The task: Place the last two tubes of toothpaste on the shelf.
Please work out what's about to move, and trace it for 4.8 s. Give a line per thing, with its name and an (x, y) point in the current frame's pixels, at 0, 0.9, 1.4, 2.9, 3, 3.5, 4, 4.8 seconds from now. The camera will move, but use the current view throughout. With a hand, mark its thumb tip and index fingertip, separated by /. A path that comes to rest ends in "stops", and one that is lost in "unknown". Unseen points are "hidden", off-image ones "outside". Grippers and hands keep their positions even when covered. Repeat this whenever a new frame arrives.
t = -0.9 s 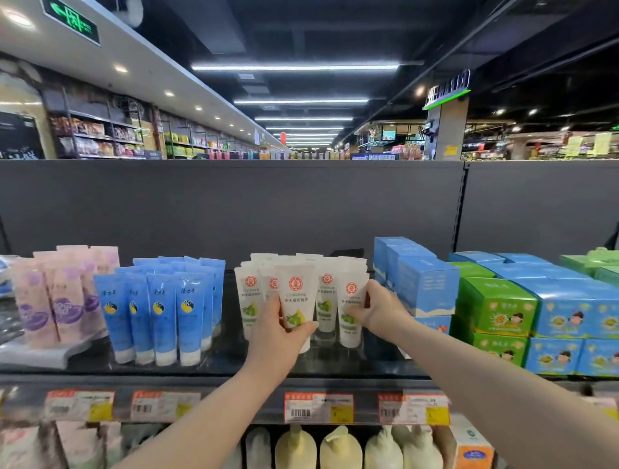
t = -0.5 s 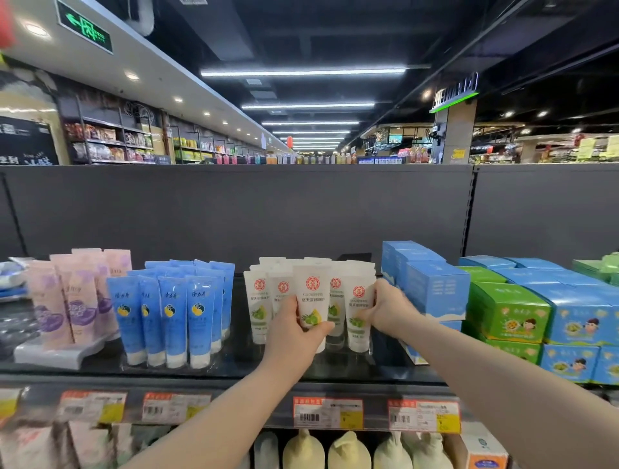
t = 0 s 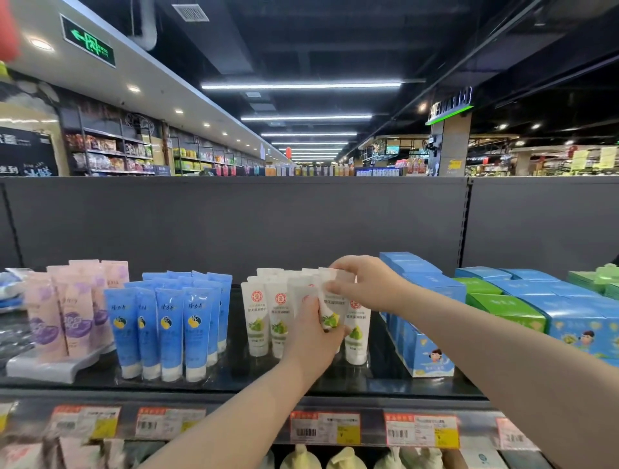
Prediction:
white tube with green leaf print: (304, 311) (306, 322) stops
white tube with green leaf print: (333, 303) (331, 322) stops
left hand: (350, 319)/(340, 301) (316, 315)/(305, 270) (312, 316)/(303, 271) (278, 292)/(283, 272) (278, 294)/(283, 272) (278, 279)/(280, 283) (279, 344)/(275, 344) (267, 358)/(256, 342)
right hand: (325, 275)/(323, 272) (320, 297)/(326, 299) (327, 301)/(340, 302) (305, 297)/(307, 297) (306, 297)/(310, 302) (312, 295)/(305, 293) (327, 304)/(321, 305) (370, 358)/(364, 344)

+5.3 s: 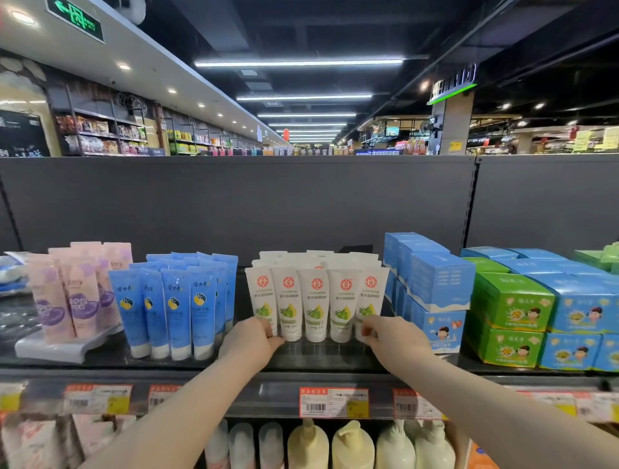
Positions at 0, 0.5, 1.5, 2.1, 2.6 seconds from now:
white tube with green leaf print: (263, 302) (266, 302) (256, 307) (255, 313) (241, 321)
left hand: (283, 334)/(274, 337) (282, 343)/(282, 322) (286, 328)/(244, 290) (283, 336)/(258, 299) (285, 342)/(253, 299)
right hand: (370, 334)/(363, 327) (378, 349)/(347, 328) (359, 327)/(372, 304) (364, 331)/(373, 309) (363, 328)/(376, 311)

